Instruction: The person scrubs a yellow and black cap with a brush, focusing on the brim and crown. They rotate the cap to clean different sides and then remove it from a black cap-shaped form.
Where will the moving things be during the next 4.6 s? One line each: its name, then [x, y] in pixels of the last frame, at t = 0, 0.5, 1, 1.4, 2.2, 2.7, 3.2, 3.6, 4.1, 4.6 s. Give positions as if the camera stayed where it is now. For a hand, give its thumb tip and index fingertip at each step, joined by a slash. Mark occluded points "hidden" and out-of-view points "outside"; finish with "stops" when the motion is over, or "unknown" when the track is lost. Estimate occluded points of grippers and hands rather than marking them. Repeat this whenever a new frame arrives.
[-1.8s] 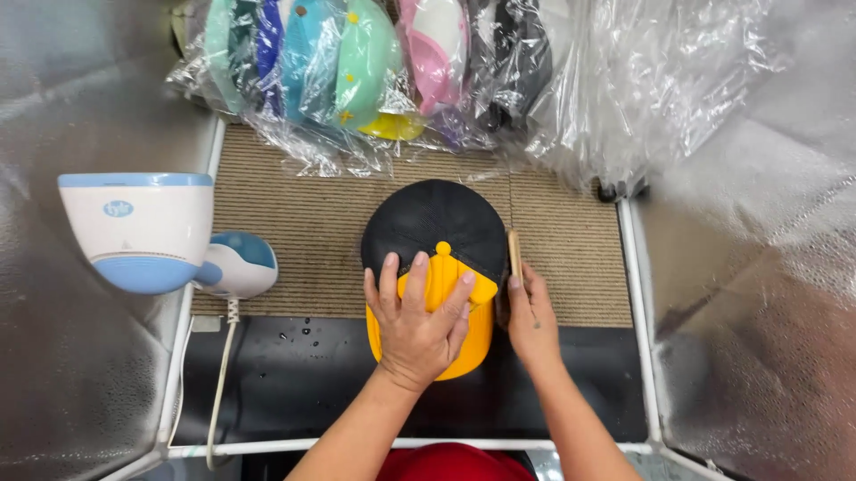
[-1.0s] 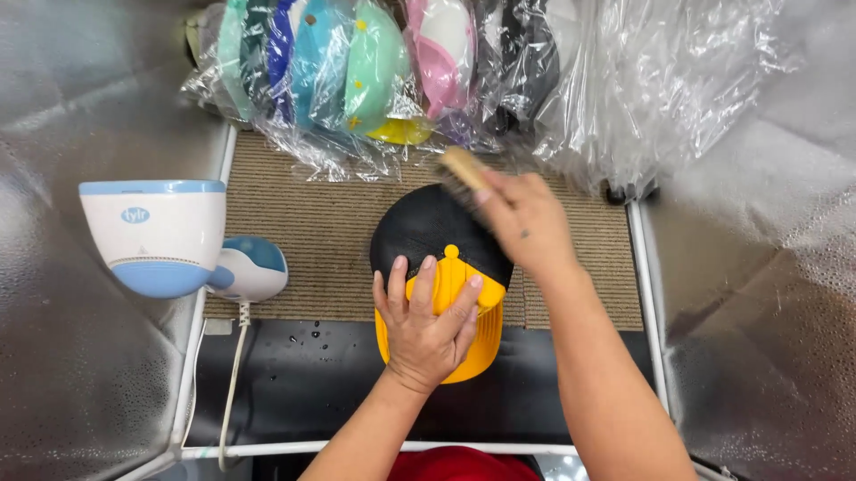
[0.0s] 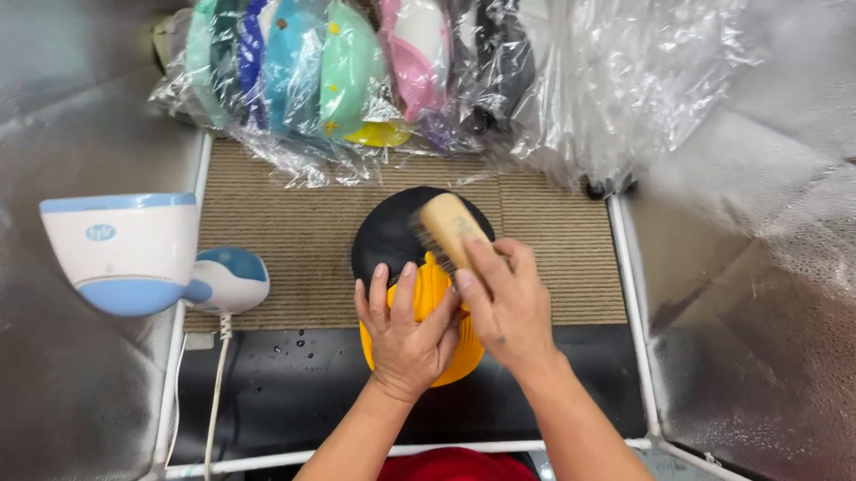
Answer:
wooden bristle brush: [457, 240] [443, 250] [390, 247] [502, 229] [494, 243] [479, 257] [428, 191] [357, 217] [338, 263] [329, 287]
left hand: [456, 317]/[458, 288] [457, 318]/[460, 291] [457, 315]/[459, 290] [457, 316]/[464, 285] [453, 316]/[463, 285] [462, 302]/[441, 253] [427, 218]/[416, 209] [370, 196]/[365, 203] [338, 279]/[327, 260] [338, 312]/[319, 287]
right hand: [464, 276]/[469, 240] [454, 289]/[453, 257] [412, 274]/[401, 248] [468, 193]/[472, 194] [505, 275]/[512, 236] [487, 293]/[498, 256] [439, 278]/[483, 255] [441, 282]/[489, 274] [441, 284]/[491, 275] [443, 280]/[492, 262]

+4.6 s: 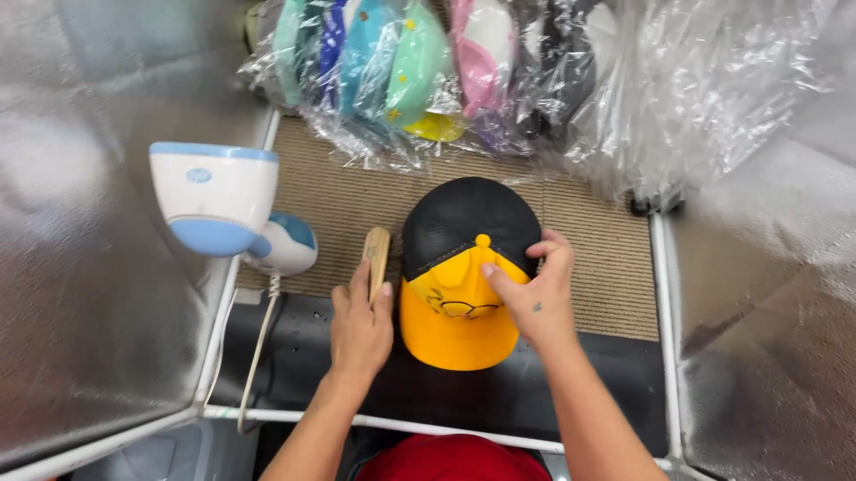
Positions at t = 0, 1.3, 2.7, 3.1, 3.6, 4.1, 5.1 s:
wooden bristle brush: [376, 263] [390, 268] [403, 328] [365, 304] [359, 333] [469, 374] [583, 316]
left hand: [383, 287]/[365, 262] [407, 287]/[376, 257] [376, 339]/[386, 320] [339, 319]/[353, 291] [327, 353]/[344, 317] [399, 390]/[375, 337] [422, 350]/[433, 345]
right hand: [487, 268]/[536, 256] [465, 192]/[466, 174] [461, 191]/[465, 176] [462, 190]/[466, 176] [483, 183]/[484, 178] [479, 405]/[491, 386] [591, 344]/[590, 324]

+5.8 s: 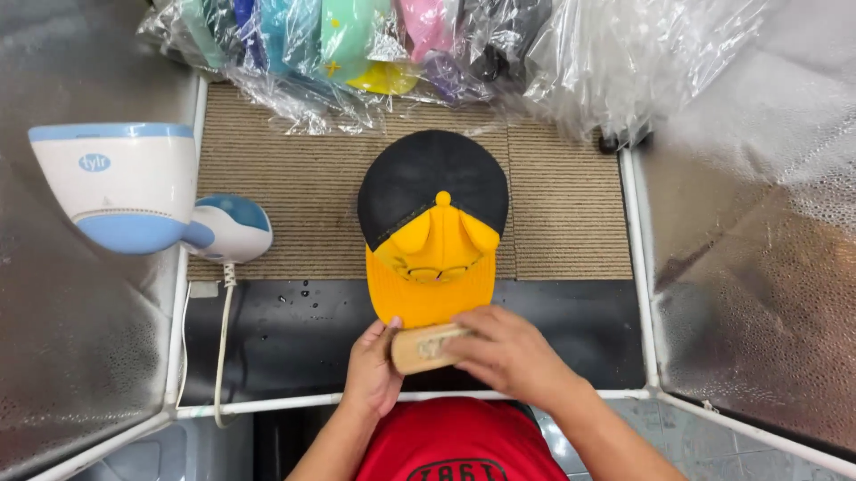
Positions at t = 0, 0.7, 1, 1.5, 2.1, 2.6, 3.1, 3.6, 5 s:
wooden bristle brush: [436, 347] [574, 241] [445, 291] [507, 264] [481, 279] [434, 276] [425, 300] [502, 229] [496, 146]
left hand: [399, 320]/[406, 321] [401, 319]/[408, 310] [405, 319]/[407, 313] [407, 321]/[410, 309] [407, 320]/[407, 313] [406, 317]/[405, 315] [405, 319]/[402, 316] [386, 301]/[347, 272] [441, 232]/[430, 199]
right hand: [456, 360]/[449, 347] [572, 275]/[583, 247] [481, 295]/[464, 279] [533, 271]/[531, 259] [498, 310]/[505, 292] [448, 308]/[462, 264] [446, 312]/[437, 287] [507, 268]/[529, 218] [500, 155]/[499, 147]

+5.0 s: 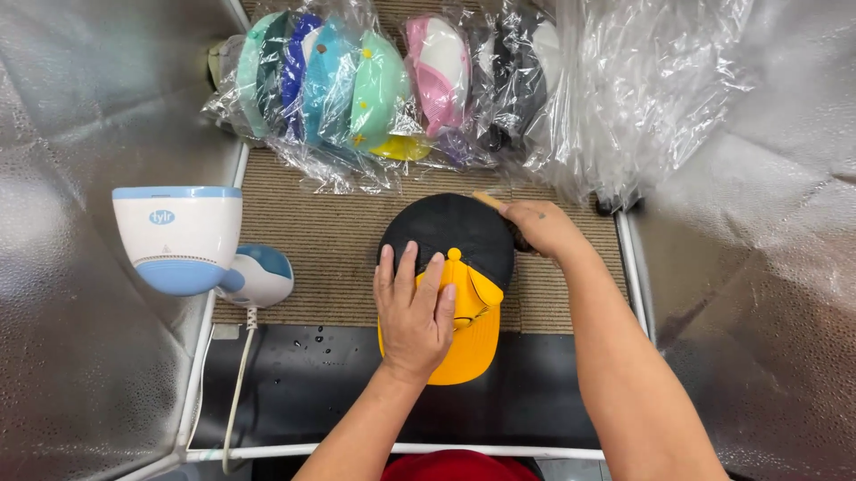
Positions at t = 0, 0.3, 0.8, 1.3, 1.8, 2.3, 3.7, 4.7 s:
wooden bristle brush: [500, 211] [444, 225] [513, 219] [506, 221] [490, 202] [496, 220] [530, 280] [493, 202]
left hand: [450, 288]/[441, 258] [451, 290]/[440, 257] [453, 295]/[423, 258] [495, 313]/[488, 274] [491, 321]/[483, 292] stops
right hand: [504, 219]/[503, 211] [456, 246]/[450, 216] [525, 220]/[523, 210] [524, 242]/[527, 214] [505, 214]/[509, 193] [506, 220]/[495, 225] [533, 306]/[545, 278] [511, 213]/[507, 197]

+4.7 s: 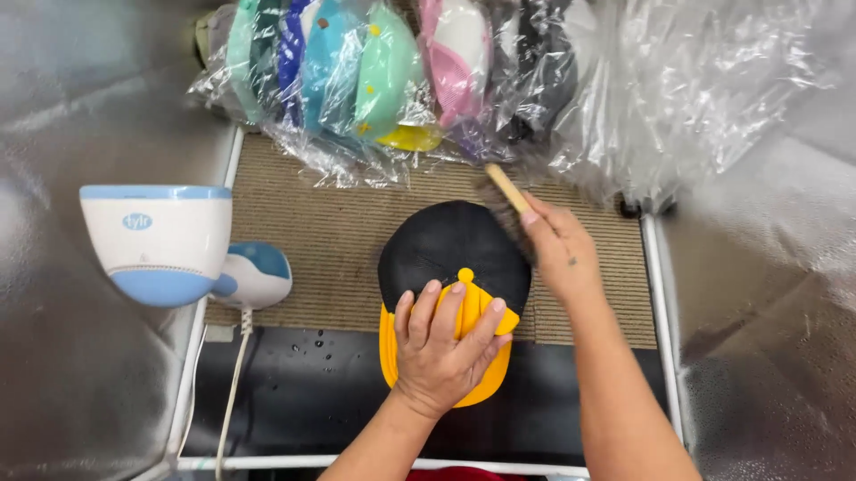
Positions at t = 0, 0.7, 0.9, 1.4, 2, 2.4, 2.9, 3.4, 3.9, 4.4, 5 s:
wooden bristle brush: [510, 203] [447, 186] [498, 210] [423, 173] [425, 226] [371, 258] [382, 244] [372, 253] [476, 226] [469, 261] [406, 205]
left hand: [506, 336]/[499, 304] [452, 197]/[435, 190] [495, 247]/[492, 207] [434, 185]/[418, 182] [432, 261]/[422, 229] [365, 250]/[359, 244] [388, 258]/[372, 239] [379, 269]/[359, 249] [477, 260]/[475, 236] [467, 297]/[459, 253] [409, 227]/[385, 200]
right hand: [529, 217]/[524, 197] [492, 278]/[529, 235] [494, 282]/[524, 241] [499, 279]/[520, 241] [496, 282]/[516, 242] [500, 272]/[529, 232] [507, 264]/[528, 226] [505, 266]/[527, 227] [509, 267]/[531, 230] [506, 265]/[525, 227] [501, 263]/[523, 225]

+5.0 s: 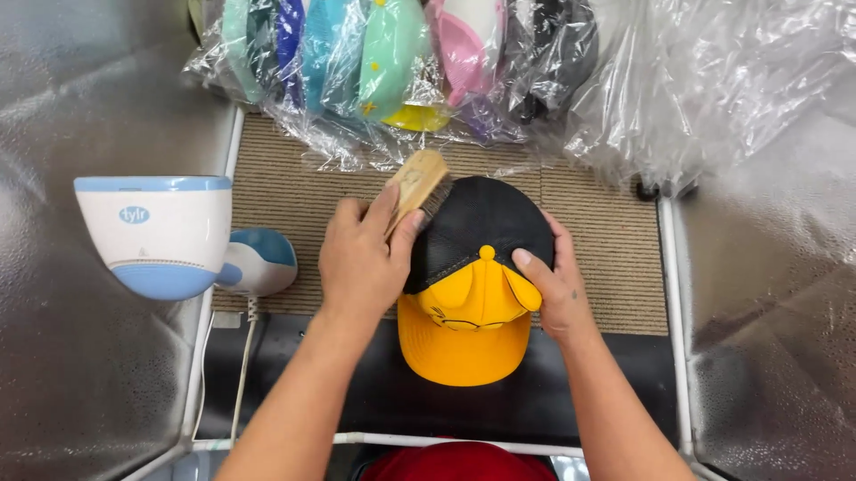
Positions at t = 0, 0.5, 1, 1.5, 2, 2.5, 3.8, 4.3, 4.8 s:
wooden bristle brush: [413, 192] [440, 171] [436, 173] [479, 210] [489, 252] [541, 251] [598, 267] [479, 347] [519, 347]
left hand: [417, 216]/[392, 187] [438, 167]/[422, 171] [432, 168]/[418, 163] [479, 282]/[432, 221] [480, 296]/[451, 249] [481, 292]/[452, 243] [460, 222]/[468, 194] stops
right hand: [512, 252]/[536, 211] [518, 251]/[536, 211] [515, 251]/[540, 212] [498, 229]/[493, 189] [493, 292]/[491, 249] [554, 287]/[565, 240] [592, 296]/[610, 268] [489, 390]/[489, 354] [534, 371]/[531, 356]

